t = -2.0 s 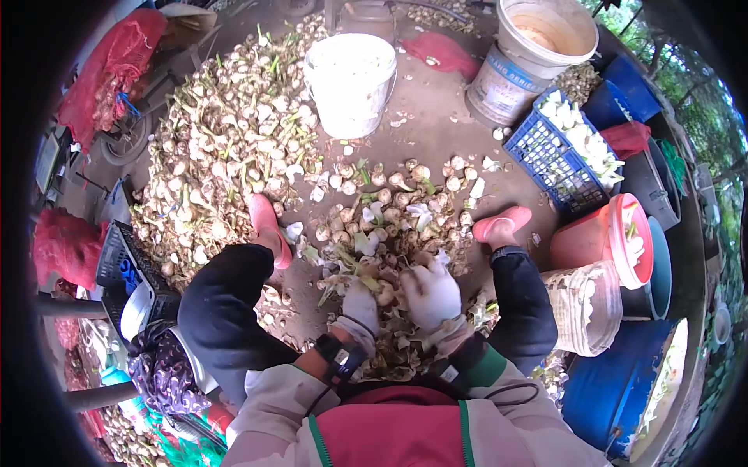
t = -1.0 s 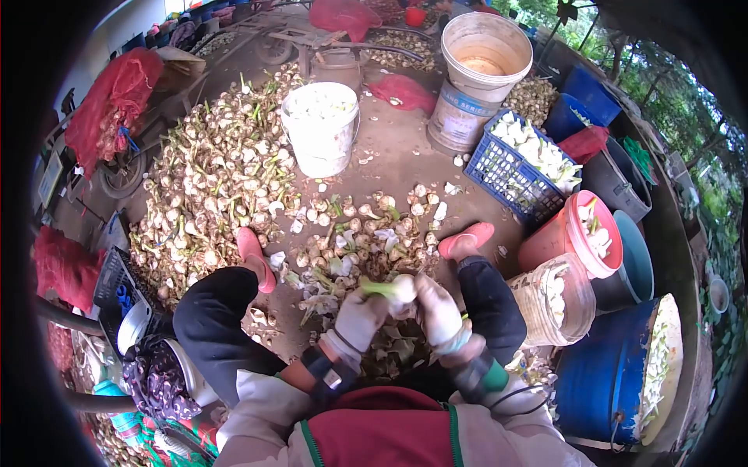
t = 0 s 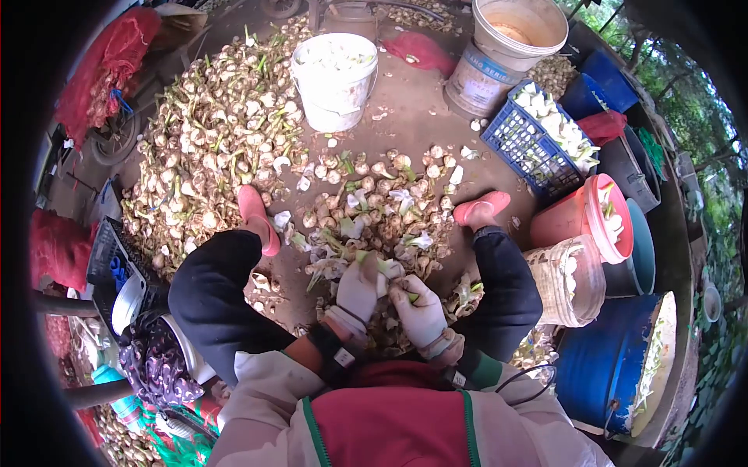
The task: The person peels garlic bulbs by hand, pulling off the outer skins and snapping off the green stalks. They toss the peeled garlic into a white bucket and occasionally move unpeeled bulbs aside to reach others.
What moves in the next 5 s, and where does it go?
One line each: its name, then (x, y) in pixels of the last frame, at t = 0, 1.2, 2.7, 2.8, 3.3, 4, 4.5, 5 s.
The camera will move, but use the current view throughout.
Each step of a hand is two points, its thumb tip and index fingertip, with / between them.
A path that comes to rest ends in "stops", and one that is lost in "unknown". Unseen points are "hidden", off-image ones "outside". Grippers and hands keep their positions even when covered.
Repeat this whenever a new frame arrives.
garlic bulb with green stalk: (392, 278) (515, 250) hidden hidden hidden hidden hidden hidden
garlic bulb with green stalk: hidden hidden (393, 271) (420, 260) (423, 255) (390, 259) (401, 272) (426, 281)
left hand: (368, 256)/(383, 265) (406, 276)/(409, 273) (380, 248)/(396, 244) (389, 253)/(402, 254) (400, 272)/(407, 264) (395, 271)/(391, 242) (387, 281)/(383, 273) (411, 283)/(419, 273)
right hand: (394, 289)/(390, 285) (526, 265)/(527, 263) (393, 286)/(406, 250) (412, 278)/(418, 249) (424, 264)/(425, 242) (409, 271)/(410, 254) (417, 283)/(421, 271) (441, 286)/(433, 278)

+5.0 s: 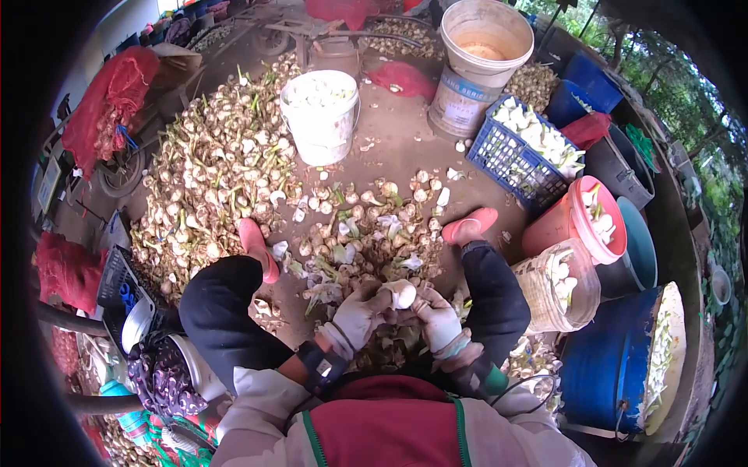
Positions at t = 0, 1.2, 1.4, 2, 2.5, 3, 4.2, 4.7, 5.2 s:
garlic bulb with green stalk: hidden (335, 267) (340, 272) (385, 269) (394, 262) (405, 270) (506, 262) hidden hidden
left hand: (386, 295)/(395, 287) (323, 259)/(340, 257) (328, 259)/(340, 259) (353, 261)/(367, 257) (378, 273)/(386, 264) (376, 279)/(387, 272) (353, 272)/(353, 258) (386, 293)/(388, 293) (368, 275)/(347, 254)
right hand: (418, 298)/(411, 291) (339, 260)/(338, 249) (353, 264)/(359, 270) (376, 291)/(382, 258) (406, 260)/(400, 255) (415, 254)/(396, 258) (504, 272)/(508, 265) (392, 201)/(406, 186) (384, 237)/(386, 230)

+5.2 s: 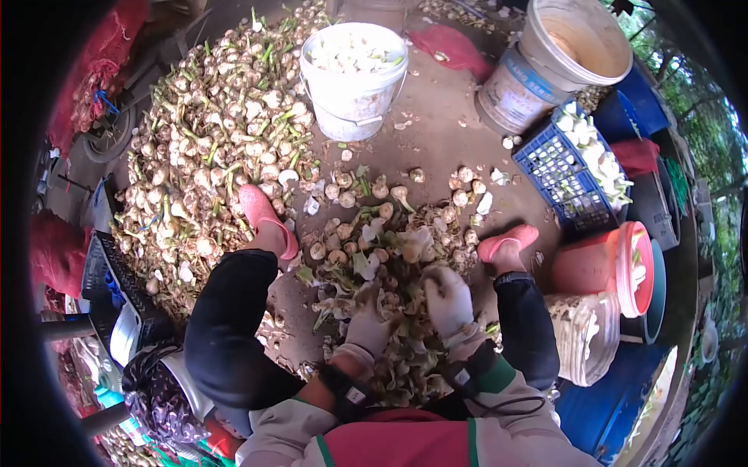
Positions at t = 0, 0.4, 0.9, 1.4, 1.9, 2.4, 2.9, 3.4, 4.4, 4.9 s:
garlic bulb with green stalk: (388, 304) (403, 332) (411, 327) (418, 371) (463, 395) (416, 401) (450, 397) (404, 382) (478, 407) (455, 362)
left hand: (402, 317)/(377, 284) (414, 342)/(411, 334) (406, 330)/(402, 296) (393, 365)/(390, 362) (458, 403)/(452, 393) (424, 406)/(427, 383) (395, 395)/(406, 367) (389, 368)/(390, 355) (417, 356)/(419, 354) (438, 371)/(432, 361)
right hand: (430, 278)/(432, 268) (403, 282)/(410, 260) (426, 325)/(418, 314) (440, 368)/(429, 354) (474, 392)/(466, 363) (446, 411)/(450, 388) (456, 416)/(468, 388) (432, 400)/(432, 390) (495, 414)/(500, 410) (460, 383)/(467, 377)

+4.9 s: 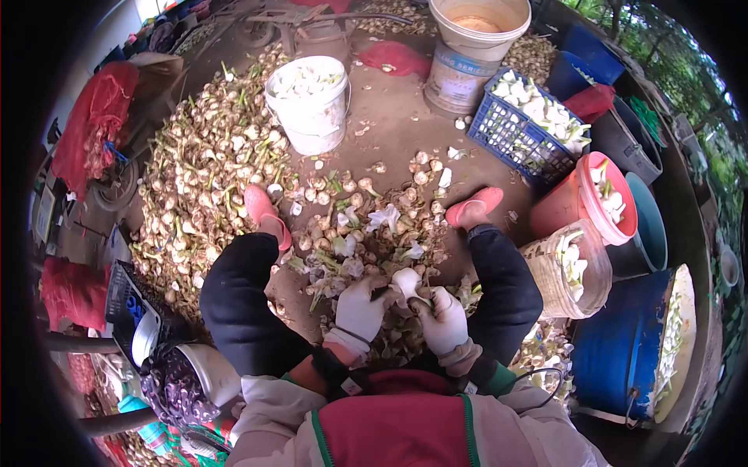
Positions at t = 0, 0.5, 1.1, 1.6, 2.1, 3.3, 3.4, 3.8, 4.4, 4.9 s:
garlic bulb with green stalk: (406, 283) (412, 269) (605, 264) hidden hidden hidden hidden hidden hidden hidden
garlic bulb with green stalk: hidden hidden hidden hidden (332, 264) (380, 277) (359, 258) (382, 276) (376, 284) (401, 275)
small thin knife: hidden (447, 260) hidden hidden hidden hidden hidden hidden hidden (422, 253)
left hand: (391, 292)/(386, 286) (347, 282)/(344, 281) (372, 336)/(374, 334) (367, 306)/(369, 308) (326, 254)/(342, 257) (371, 299)/(376, 291) (360, 287)/(366, 276) (290, 270)/(298, 265) (362, 307)/(369, 300) (393, 280)/(392, 273)
right hand: (416, 303)/(421, 296) (430, 281)/(421, 273) (589, 269)/(591, 265) (299, 239)/(293, 227) (329, 268)/(328, 263) (382, 260)/(375, 255) (363, 280)/(371, 252) (399, 253)/(367, 253) (387, 254)/(363, 264) (411, 253)/(390, 253)

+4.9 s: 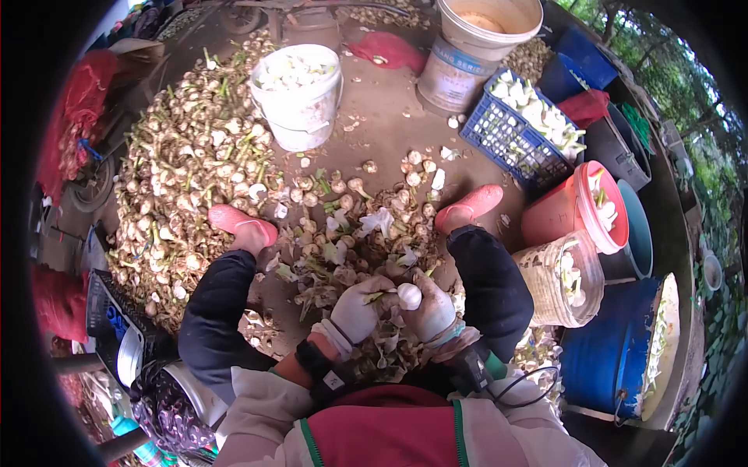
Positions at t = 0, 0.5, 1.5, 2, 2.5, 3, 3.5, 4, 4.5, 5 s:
left hand: (402, 303)/(399, 295) (370, 309)/(377, 286) (346, 323)/(339, 307) (388, 283)/(391, 269) (359, 247)/(355, 245) (373, 335)/(377, 327) (348, 257)/(348, 247) (308, 266)/(308, 259) (274, 252)/(284, 228) (276, 70)/(286, 59)
right hand: (418, 272)/(395, 271) (555, 264)/(577, 244) (401, 288)/(399, 277) (396, 348)/(382, 331) (407, 295)/(405, 277) (381, 322)/(373, 296) (451, 386)/(448, 365) (541, 383)/(551, 364) (551, 375)/(552, 360) (426, 183)/(421, 173)

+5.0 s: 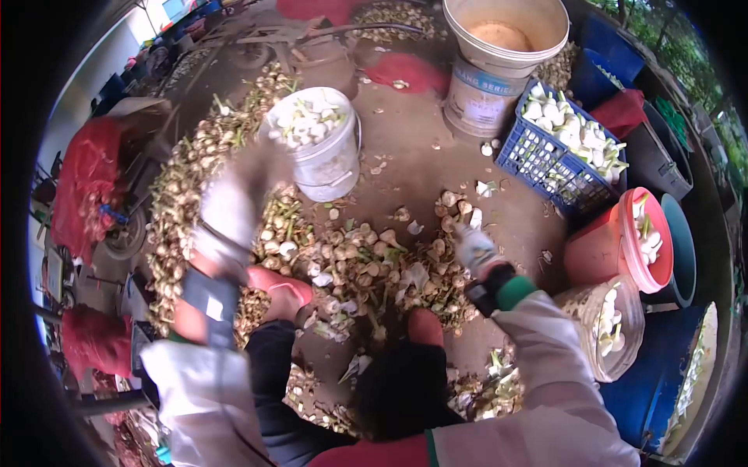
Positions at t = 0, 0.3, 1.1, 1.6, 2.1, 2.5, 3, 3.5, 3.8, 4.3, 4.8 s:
translucent stained plastic tub: (603, 326) (603, 326) (603, 326) (603, 326) (603, 326) (603, 326) (603, 326) (603, 326) (583, 328) (568, 256) (556, 227)
garlic bulb with green stalk: hidden hidden (412, 254) (430, 252) (440, 254) (443, 255) (438, 272) hidden hidden hidden hidden
small thin knife: hidden hidden hidden hidden (451, 230) hidden hidden hidden (608, 249) hidden hidden
left hand: (260, 173)/(268, 155) (385, 260)/(394, 261) (397, 235)/(412, 235) (418, 248)/(423, 255) (425, 268)/(431, 261) (429, 254)/(431, 248) (422, 262)/(426, 259) (454, 317)/(447, 319) (433, 327)/(426, 336) (428, 334)/(425, 336) (417, 322)/(414, 329)
right hand: (459, 241)/(453, 228) (443, 249)/(447, 237) (422, 255)/(427, 229) (431, 255)/(432, 243) (433, 253)/(435, 234) (450, 243)/(450, 237) (448, 270)/(444, 260) (585, 292)/(612, 273) (595, 291)/(601, 263) (542, 299)/(536, 289) (540, 189)/(541, 167)

